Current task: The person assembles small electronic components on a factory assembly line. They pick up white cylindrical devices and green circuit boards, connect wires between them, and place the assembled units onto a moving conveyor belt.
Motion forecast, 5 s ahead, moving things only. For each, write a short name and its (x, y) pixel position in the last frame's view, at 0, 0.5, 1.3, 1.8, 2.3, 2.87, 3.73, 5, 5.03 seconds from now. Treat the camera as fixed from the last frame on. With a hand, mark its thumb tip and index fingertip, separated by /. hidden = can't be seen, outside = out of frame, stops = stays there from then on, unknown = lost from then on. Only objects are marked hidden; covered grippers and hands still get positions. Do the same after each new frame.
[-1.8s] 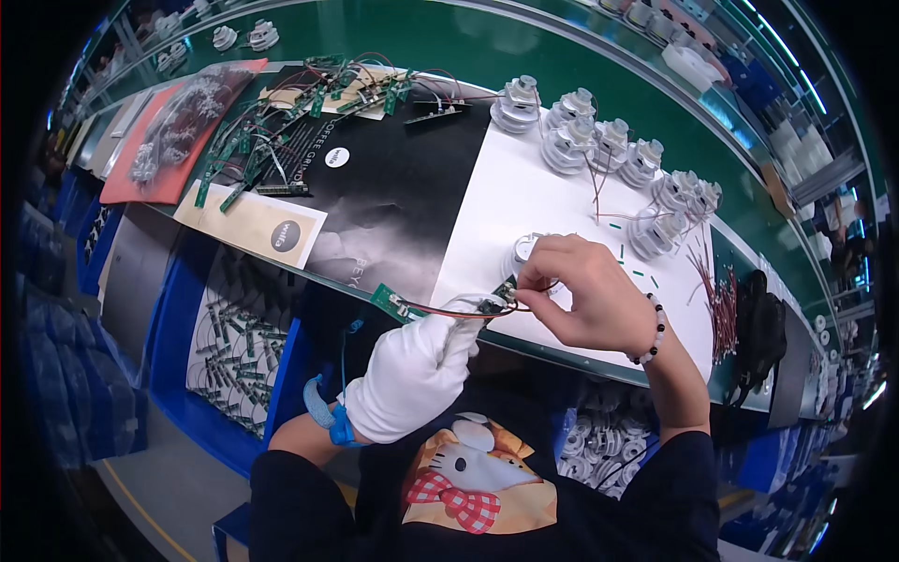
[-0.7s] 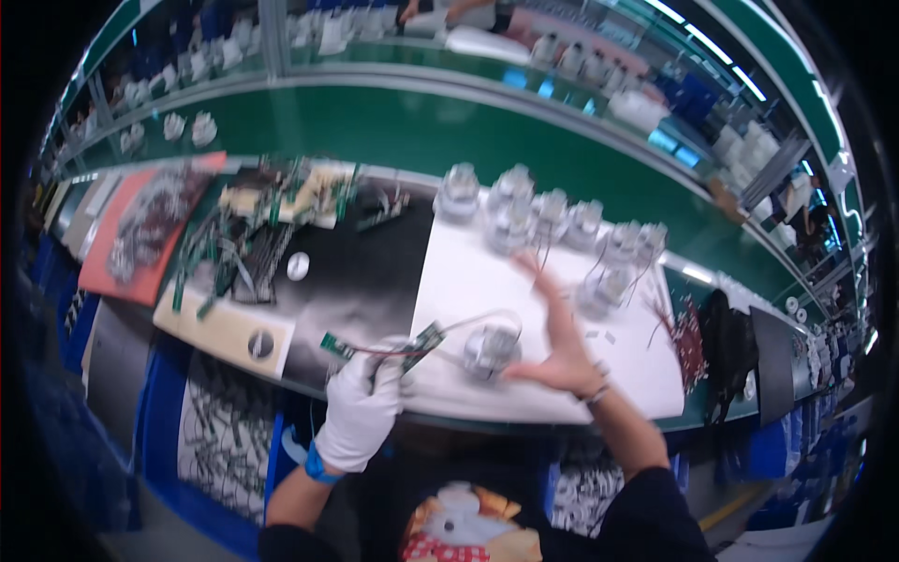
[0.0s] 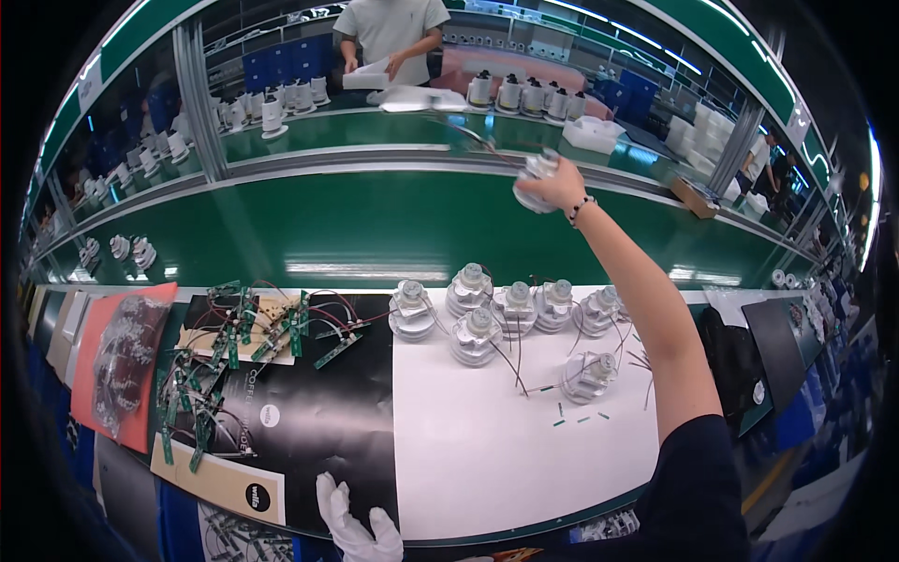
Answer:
white cylindrical motor unit: (538, 184) (426, 324) stops
green wired circuit board: (471, 135) (517, 251) stops
white cylindrical motor unit: (589, 377) (589, 377) (589, 377) (595, 367) (562, 436) (468, 502) (469, 496) (477, 490) (474, 489)
red and black connector wire: hidden hidden hidden (654, 372) (632, 392) (544, 475) (490, 508) (502, 502) (501, 502)
left hand: (377, 511)/(333, 486) (351, 506)/(320, 477) (367, 508)/(340, 485) (608, 372)/(584, 350) (583, 407)/(537, 392) (483, 477)/(423, 439) (467, 511)/(469, 468) (474, 490)/(476, 456) (475, 494)/(479, 459)
right hand: (516, 185)/(543, 164) (558, 263)/(578, 233) (654, 365)/(656, 364) (653, 382)/(641, 371) (637, 399)/(636, 396) (527, 459)/(520, 460) (491, 511)/(489, 514) (507, 508)/(500, 503) (507, 507)/(501, 502)

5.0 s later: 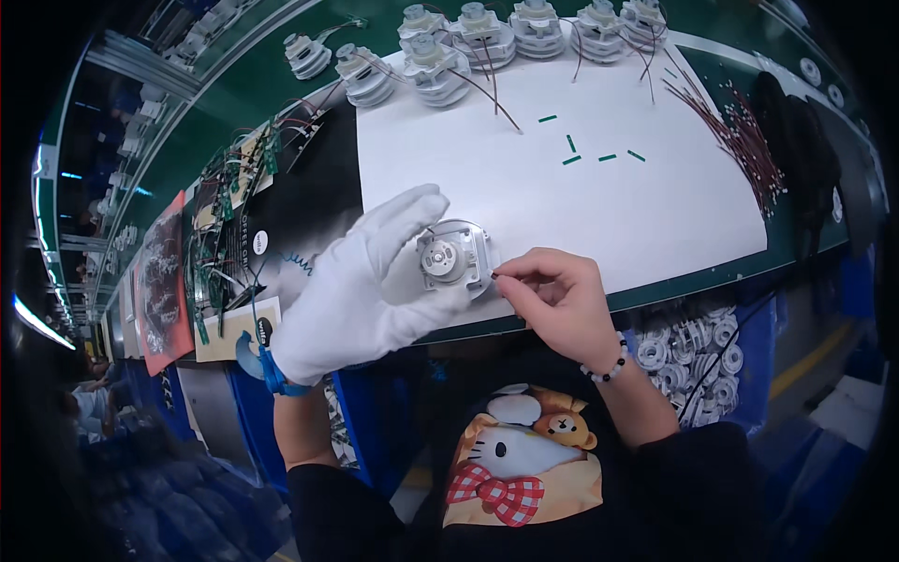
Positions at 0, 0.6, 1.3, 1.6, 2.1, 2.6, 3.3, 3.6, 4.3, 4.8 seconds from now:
white cylindrical motor unit: (452, 260) (461, 273) stops
red and black connector wire: (494, 278) (508, 291) (513, 278) (542, 280) (548, 284) (548, 288) (539, 306) (523, 321) (525, 324) (497, 339)
green wired circuit board: hidden hidden hidden hidden (240, 283) (194, 250) (326, 289) (329, 298) (343, 303) (371, 260)
left hand: (437, 261)/(434, 208) (443, 293)/(457, 241) (441, 296)/(449, 224) (241, 273)/(230, 258) (243, 281)/(236, 272) (170, 250)/(174, 238) (334, 285)/(325, 268) (378, 319)/(359, 321) (345, 305)/(321, 317) (376, 270)/(357, 276)
right hand: (502, 285)/(495, 279) (496, 289)/(493, 287) (508, 279)/(502, 277) (564, 301)/(546, 296) (563, 309)/(547, 305) (559, 313)/(545, 307) (545, 342)/(525, 348) (522, 360)/(511, 365) (512, 361)/(501, 359) (488, 394)/(488, 393)

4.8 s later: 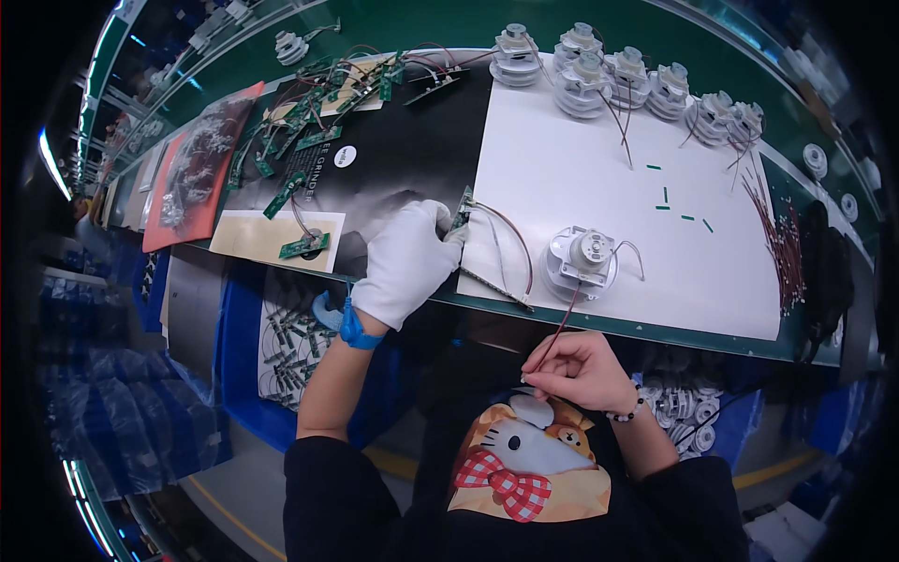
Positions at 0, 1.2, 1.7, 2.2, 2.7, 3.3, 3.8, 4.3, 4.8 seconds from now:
white cylindrical motor unit: (580, 263) (580, 263) (581, 269) (573, 276) (573, 268) (543, 249) stops
red and black connector wire: (558, 332) (598, 319) (593, 322) (588, 323) (579, 312) (545, 304) (539, 300) (547, 298) (556, 309)
green wired circuit board: (462, 218) (523, 309) (527, 316) (528, 325) (527, 308) (515, 320) (520, 328) (530, 330) (534, 340)
left hand: (464, 229)/(440, 228) (503, 336)/(493, 328) (508, 343)/(496, 333) (506, 351)/(496, 339) (502, 338)/(496, 333) (484, 343)/(477, 333) (492, 350)/(489, 340) (491, 348)/(491, 342) (506, 359)/(499, 341)
right hand: (531, 380)/(531, 380) (541, 321)/(548, 317) (547, 323)/(551, 319) (551, 333)/(550, 330) (555, 321)/(553, 313) (528, 338)/(530, 329) (513, 344)/(529, 346) (526, 340)/(536, 342) (538, 355)/(525, 345)

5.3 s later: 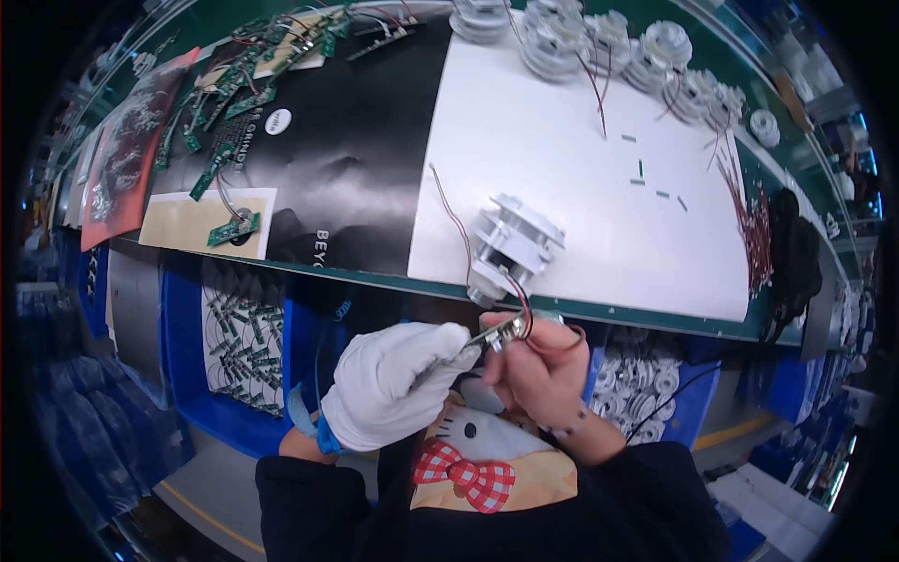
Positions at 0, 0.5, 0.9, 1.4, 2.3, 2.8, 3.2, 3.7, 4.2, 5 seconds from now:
white cylindrical motor unit: (513, 249) (513, 249) (513, 249) (513, 249) (513, 249) (513, 249) (513, 249) (566, 259) outside outside
red and black connector wire: (523, 298) (488, 295) (465, 291) (443, 283) hidden hidden (451, 236) (489, 171) hidden hidden
green wired circuit board: (496, 333) (399, 355) (338, 373) (264, 399) (267, 383) (420, 310) (410, 252) (479, 81) outside outside
white cylindrical motor unit: (666, 45) (666, 45) (666, 45) (666, 45) (666, 45) (666, 45) (666, 45) (666, 45) (666, 45) outside
left hand: (463, 361)/(460, 338) (406, 343)/(396, 335) (386, 333)/(381, 328) (377, 313)/(368, 306) (401, 343)/(392, 323) (374, 334)/(373, 322) (360, 261)/(357, 249) (346, 209)/(346, 194) (362, 229)/(364, 212) (385, 249)/(383, 218)
right hand: (497, 369)/(479, 335) (443, 190)/(477, 171) (415, 206)/(416, 195) (457, 269)/(451, 263) (459, 276)/(452, 277) (438, 288)/(446, 267) (461, 321)/(438, 188) (533, 237)/(472, 190) outside (417, 17)/outside

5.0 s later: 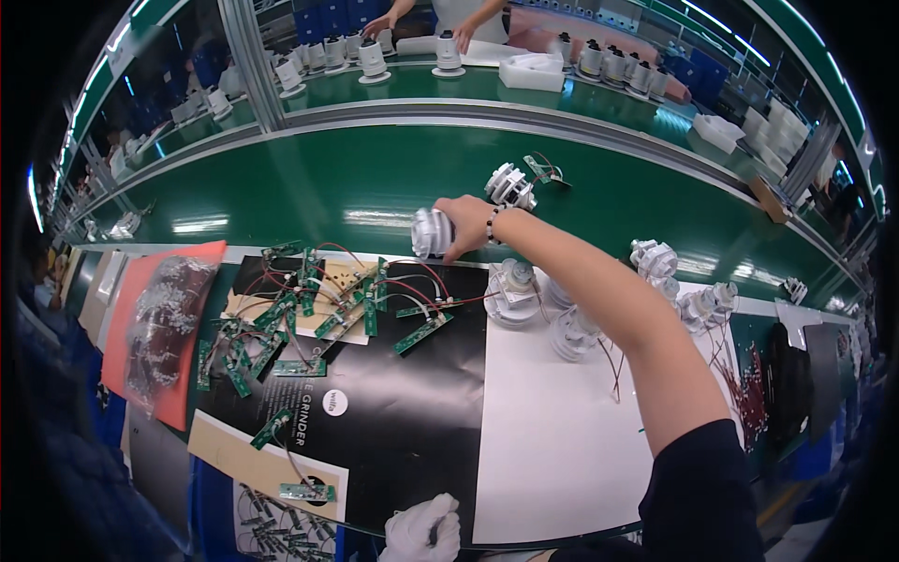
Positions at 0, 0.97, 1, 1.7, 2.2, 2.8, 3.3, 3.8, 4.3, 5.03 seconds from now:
white cylindrical motor unit: (433, 233) (675, 385) (676, 383) (690, 402) (699, 416) stops
white cylindrical motor unit: (653, 260) (653, 260) (653, 260) (596, 204) (586, 445) (576, 457) stops
white cylindrical motor unit: (794, 289) (794, 289) (794, 289) (794, 289) (794, 289) (794, 289) (794, 289) (746, 274) (795, 299) (635, 466)
left hand: (449, 516)/(447, 499) (426, 498)/(428, 478) (426, 498)/(427, 479) (461, 486)/(454, 477) (461, 491)/(458, 482) (464, 527)/(473, 485) (439, 515)/(440, 491) (469, 522)/(463, 498) (450, 531)/(443, 503) (552, 503)/(545, 455)
right hand: (444, 265)/(443, 214) (689, 414)/(691, 365) (690, 411)/(691, 359) (602, 226)/(611, 194) (575, 466)/(584, 405) outside outside (748, 287)/(751, 262) (781, 309)/(804, 283) (689, 433)/(731, 393)

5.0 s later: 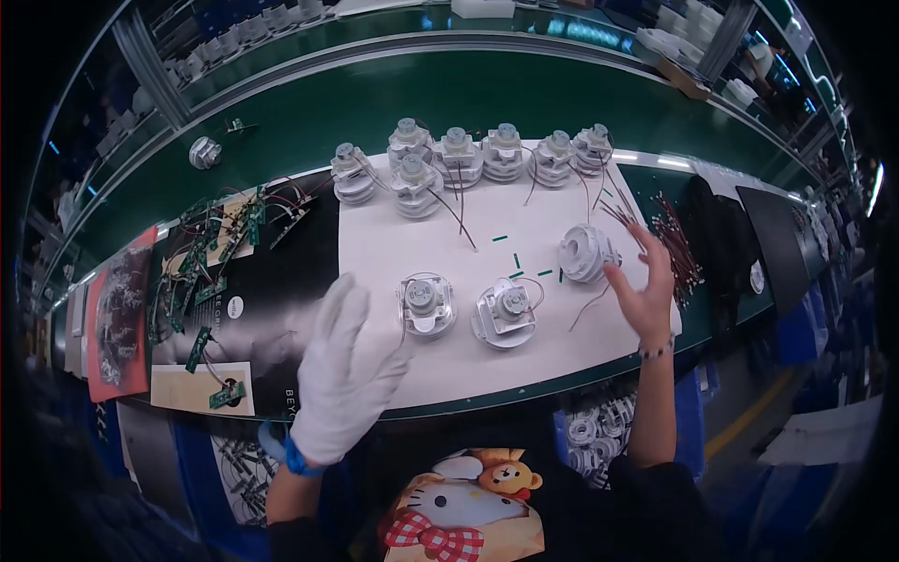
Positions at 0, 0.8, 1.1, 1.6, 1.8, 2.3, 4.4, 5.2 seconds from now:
white cylindrical motor unit: (426, 305) (409, 293) (415, 290) (415, 290) (423, 285) (426, 283) (415, 315) (415, 315)
white cylindrical motor unit: (506, 313) (506, 313) (506, 313) (506, 313) (504, 311) (494, 304) (484, 314) (484, 314)
left hand: (403, 355)/(359, 289) (433, 300)/(394, 250) (437, 297)/(399, 248) (440, 297)/(399, 247) (445, 294)/(406, 244) (446, 296)/(405, 246) (406, 322)/(364, 261) (489, 443)/(467, 378)
right hand: (588, 283)/(625, 231) (595, 261)/(582, 200) (597, 258)/(600, 225) (561, 302)/(546, 242) (515, 336)/(508, 271) (531, 303)/(477, 269) unknown

